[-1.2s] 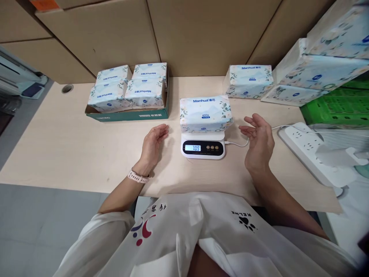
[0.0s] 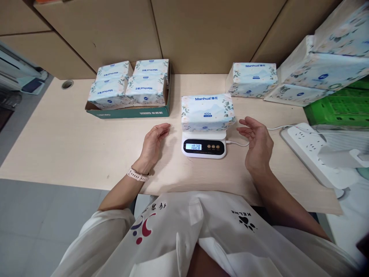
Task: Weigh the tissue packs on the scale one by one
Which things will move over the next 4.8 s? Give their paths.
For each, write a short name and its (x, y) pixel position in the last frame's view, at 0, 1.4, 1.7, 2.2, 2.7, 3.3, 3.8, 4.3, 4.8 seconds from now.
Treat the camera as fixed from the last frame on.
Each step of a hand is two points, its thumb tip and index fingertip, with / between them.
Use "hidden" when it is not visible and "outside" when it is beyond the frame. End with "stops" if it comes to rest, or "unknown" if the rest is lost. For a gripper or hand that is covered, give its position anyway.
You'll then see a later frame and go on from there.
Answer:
white and blue floral tissue pack: (208, 112) (208, 112) (185, 65) (143, 57) stops
white and blue floral tissue pack: (253, 79) (253, 79) (253, 79) (253, 79) (243, 82) (225, 68) (207, 111) stops
left hand: (163, 128)/(167, 125) (192, 129)/(191, 105) (166, 82)/(160, 56) (131, 54)/(122, 47) (220, 64)/(218, 67) (201, 71)/(211, 75) (187, 112)/(194, 110) (169, 129)/(172, 126) (167, 129)/(171, 127)
right hand: (261, 126)/(243, 119) (231, 123)/(228, 109) (197, 90)/(213, 58) (172, 64)/(173, 56) (241, 69)/(245, 64) (248, 61)/(238, 51) (233, 113)/(229, 98) (258, 129)/(266, 110) (251, 129)/(257, 114)

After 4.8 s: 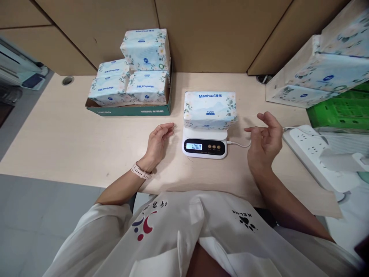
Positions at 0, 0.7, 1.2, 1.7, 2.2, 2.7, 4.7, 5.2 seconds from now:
white and blue floral tissue pack: (210, 109) (210, 109) (210, 109) (210, 109) (210, 109) (193, 91) (96, 58) (96, 58)
white and blue floral tissue pack: outside outside outside outside outside outside (258, 46) (234, 79)
left hand: (168, 128)/(172, 126) (169, 128)/(172, 126) (168, 128)/(171, 126) (175, 112)/(180, 106) (176, 104)/(180, 100) (170, 91)/(174, 78) (232, 38)/(249, 45) (200, 85)/(204, 70)
right hand: (253, 130)/(260, 114) (250, 130)/(252, 117) (248, 130)/(249, 117) (243, 120)/(234, 109) unknown

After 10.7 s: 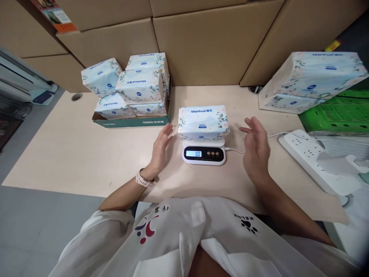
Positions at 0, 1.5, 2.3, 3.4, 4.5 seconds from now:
white and blue floral tissue pack: (203, 122) (203, 122) (203, 122) (203, 122) (47, 75)
left hand: (167, 132)/(172, 124) (166, 134)/(172, 134) (167, 134)/(172, 134) (169, 135)/(172, 135) (24, 96)/(26, 78)
right hand: (246, 135)/(248, 117) (247, 137)/(249, 124) (245, 137)/(245, 126) (241, 137)/(236, 132) (72, 117)/(66, 75)

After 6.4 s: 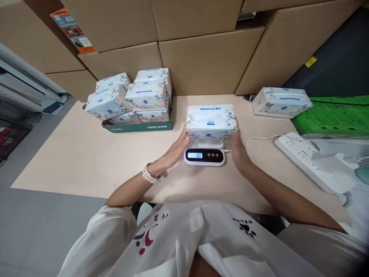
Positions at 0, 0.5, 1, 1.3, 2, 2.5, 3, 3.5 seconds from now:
left hand: (191, 135)/(193, 118) (172, 134)/(174, 128) (174, 135)/(179, 130) (173, 135)/(178, 130) (175, 136)/(178, 130) (176, 137)/(178, 130) (177, 139)/(179, 130) (185, 135)/(188, 121)
right hand: (234, 133)/(230, 114) (247, 131)/(242, 121) (240, 134)/(234, 125) (245, 133)/(236, 125) (242, 134)/(237, 125) (240, 134)/(235, 126) (237, 135)/(234, 126) (231, 134)/(227, 125)

